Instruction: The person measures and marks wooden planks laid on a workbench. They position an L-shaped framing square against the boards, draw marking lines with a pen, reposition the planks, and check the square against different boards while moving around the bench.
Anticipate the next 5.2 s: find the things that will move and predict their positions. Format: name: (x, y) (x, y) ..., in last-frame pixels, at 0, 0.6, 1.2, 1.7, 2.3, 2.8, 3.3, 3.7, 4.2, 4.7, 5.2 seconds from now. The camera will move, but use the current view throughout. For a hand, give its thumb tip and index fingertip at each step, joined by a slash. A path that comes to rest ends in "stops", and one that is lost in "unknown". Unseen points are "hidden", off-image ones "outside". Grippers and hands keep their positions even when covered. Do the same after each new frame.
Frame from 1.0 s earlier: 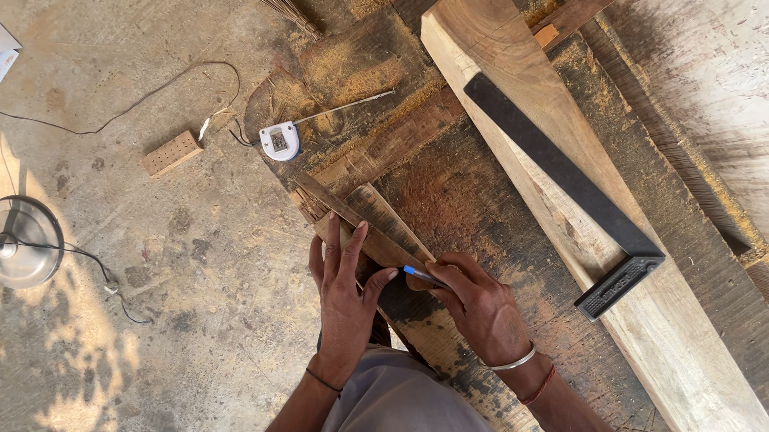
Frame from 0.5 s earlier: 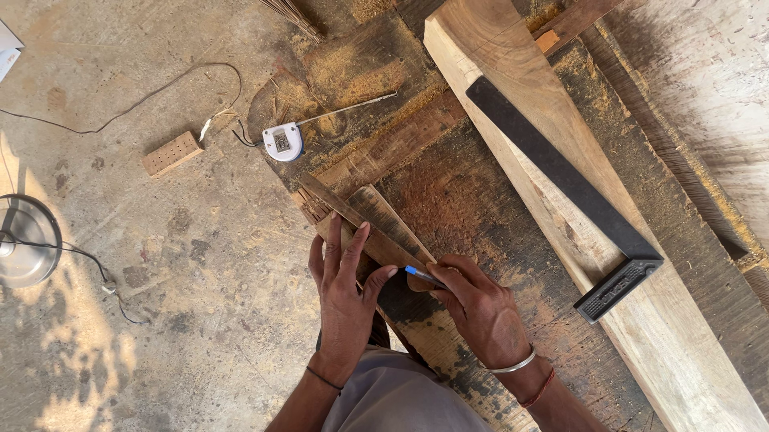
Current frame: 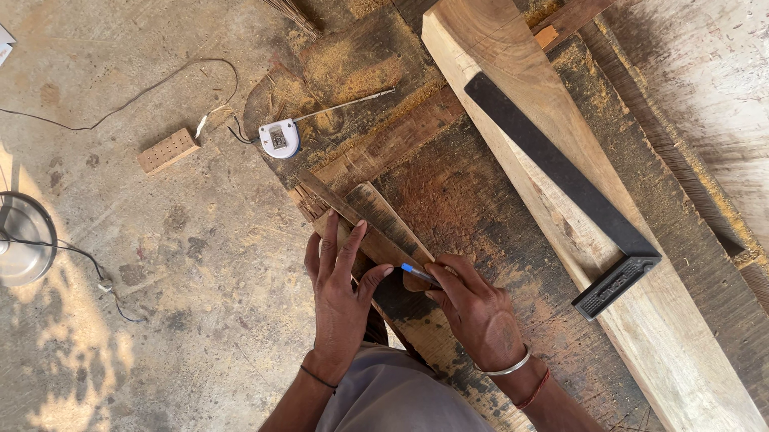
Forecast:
blue-capped pen: (423, 276) (424, 274) (425, 273) (442, 188) (375, 205) (396, 210) (406, 218) (407, 229) (442, 236) (403, 264) (458, 331)
thin tapered wooden template: (368, 234) (369, 234) (369, 232) (372, 232) (371, 231) (373, 232) (373, 234) (373, 234) (371, 225) (377, 216) (423, 277)
left hand: (389, 269)/(363, 223) (390, 269)/(364, 223) (390, 266)/(363, 222) (390, 263)/(365, 219) (393, 265)/(365, 220) (394, 266)/(366, 222) (391, 269)/(365, 223) (391, 268)/(365, 223) (393, 259)/(365, 216) (391, 263)/(375, 224) (439, 319)/(440, 307)
right hand: (430, 296)/(431, 269) (431, 295)/(431, 268) (432, 295)/(431, 267) (433, 211)/(443, 221) (365, 212)/(362, 198) (379, 220)/(371, 207) (400, 232)/(387, 216) (404, 237)/(393, 219) (426, 236)/(426, 240) (406, 281)/(419, 255) (438, 359)/(448, 315)

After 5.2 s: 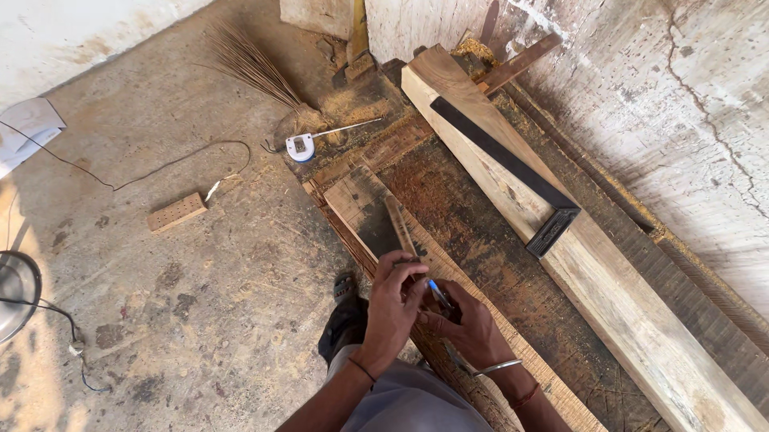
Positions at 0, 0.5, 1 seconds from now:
blue-capped pen: (440, 298) (447, 298) (449, 374)
thin tapered wooden template: (408, 248) (415, 245) (495, 313)
left hand: (423, 280)/(424, 271) (393, 223)/(401, 219) (473, 345)/(479, 331)
right hand: (424, 318)/(432, 290) (427, 299)/(428, 302) (438, 366)/(469, 361)

